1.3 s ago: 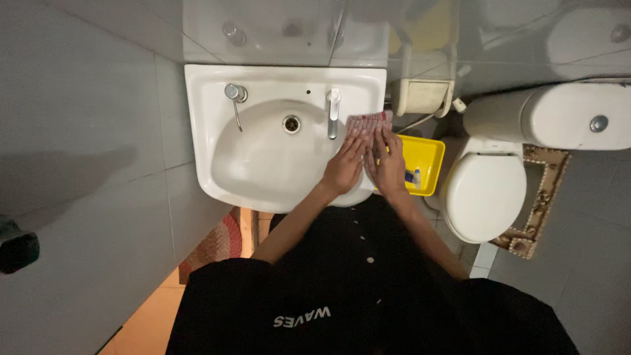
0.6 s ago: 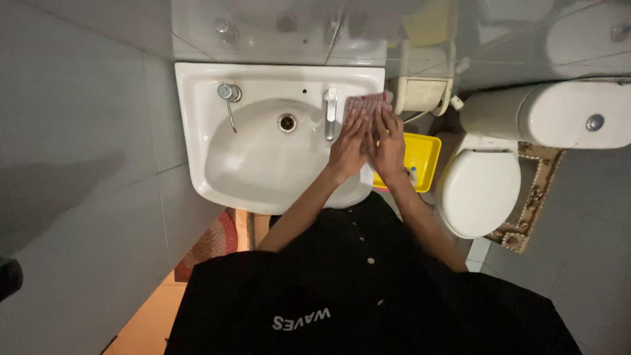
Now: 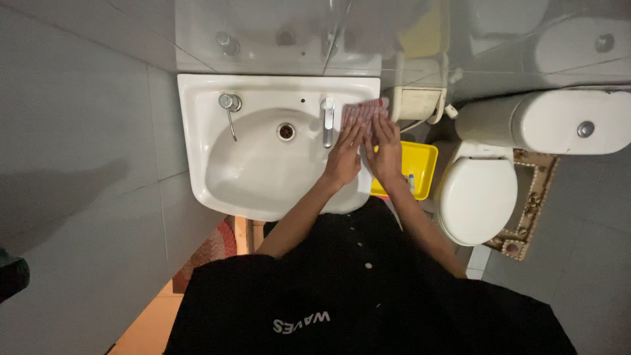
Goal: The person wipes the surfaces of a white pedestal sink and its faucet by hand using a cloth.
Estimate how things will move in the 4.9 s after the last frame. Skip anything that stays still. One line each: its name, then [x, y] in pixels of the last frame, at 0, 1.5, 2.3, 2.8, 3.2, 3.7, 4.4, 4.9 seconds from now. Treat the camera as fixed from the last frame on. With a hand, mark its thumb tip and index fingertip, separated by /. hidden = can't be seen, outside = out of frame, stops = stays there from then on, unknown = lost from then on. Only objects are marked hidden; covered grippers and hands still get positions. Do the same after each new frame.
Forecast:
pink striped cloth: [364, 115] [363, 134] [362, 92] [361, 129] [362, 122] [364, 97] [361, 114] [360, 95]
left hand: [355, 156]/[362, 124] [352, 165]/[362, 142] [358, 135]/[361, 100] [349, 162]/[360, 138] [354, 157]/[359, 128] [359, 143]/[359, 107] [356, 153]/[358, 121] [364, 140]/[358, 103]
right hand: [367, 136]/[376, 115] [365, 155]/[378, 133] [367, 113]/[377, 88] [363, 151]/[371, 130] [365, 142]/[371, 120] [367, 121]/[371, 97] [366, 137]/[368, 114] [368, 118]/[366, 95]

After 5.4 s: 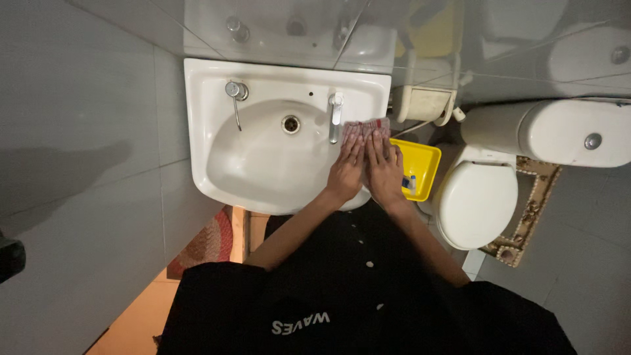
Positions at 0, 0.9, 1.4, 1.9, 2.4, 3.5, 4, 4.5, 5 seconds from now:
pink striped cloth: [366, 133] [367, 127] [372, 109] [369, 109] [370, 116] [372, 141] [373, 157] [378, 126] [372, 88]
left hand: [359, 169]/[362, 140] [355, 163]/[363, 134] [369, 138]/[369, 110] [363, 146]/[367, 115] [365, 148]/[369, 122] [360, 174]/[369, 151] [359, 190]/[368, 165] [365, 161]/[372, 134] [369, 138]/[369, 101]
right hand: [370, 165]/[371, 138] [370, 155]/[370, 130] [374, 136]/[382, 109] [372, 132]/[382, 108] [373, 140]/[381, 115] [373, 163]/[386, 143] [372, 178]/[386, 158] [381, 150]/[386, 127] [375, 110]/[374, 85]

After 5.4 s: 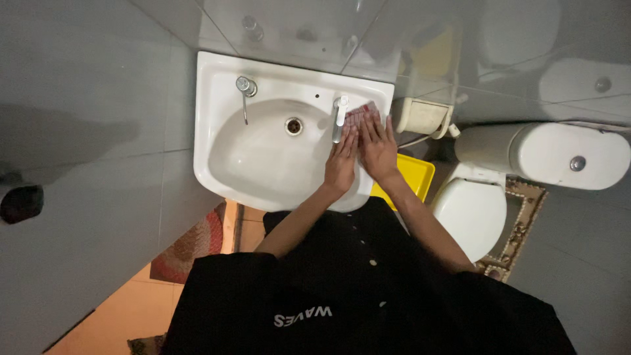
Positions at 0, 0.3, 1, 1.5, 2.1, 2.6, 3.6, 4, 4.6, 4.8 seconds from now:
pink striped cloth: [362, 119] [362, 136] [361, 156] [352, 105] [352, 104] [349, 118] [358, 90] [352, 114] [357, 91] [358, 87]
left hand: [344, 158]/[356, 131] [347, 174]/[355, 147] [362, 185]/[363, 161] [356, 133]/[356, 109] [347, 121]/[345, 97] [344, 140]/[342, 119] [359, 119]/[364, 89] [348, 149]/[352, 122] [357, 124]/[364, 96] [358, 117]/[366, 87]
right hand: [361, 143]/[363, 119] [362, 155]/[361, 140] [376, 169]/[376, 154] [359, 124]/[361, 112] [355, 119]/[364, 100] [353, 137]/[359, 121] [365, 112]/[366, 102] [353, 138]/[361, 123] [362, 119]/[365, 102] [363, 111]/[372, 92]

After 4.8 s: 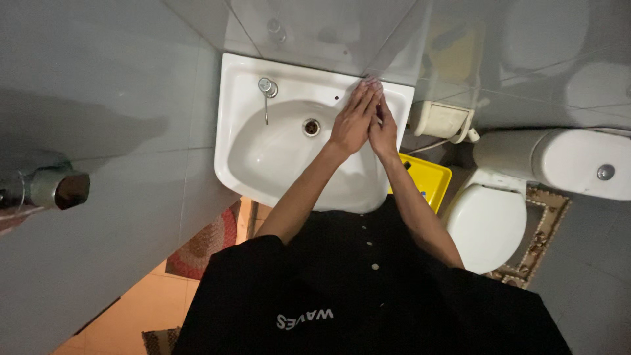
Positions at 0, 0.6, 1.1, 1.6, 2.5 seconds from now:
pink striped cloth: [369, 91] [358, 116] [365, 87] [356, 113] [361, 91]
left hand: [369, 120]/[377, 90] [356, 146]/[363, 120] [365, 116]/[373, 84] [355, 143]/[359, 119] [360, 122]/[368, 94]
right hand: [373, 114]/[382, 96] [364, 137]/[368, 124] [370, 108]/[375, 92] [360, 136]/[367, 121] [367, 111]/[372, 99]

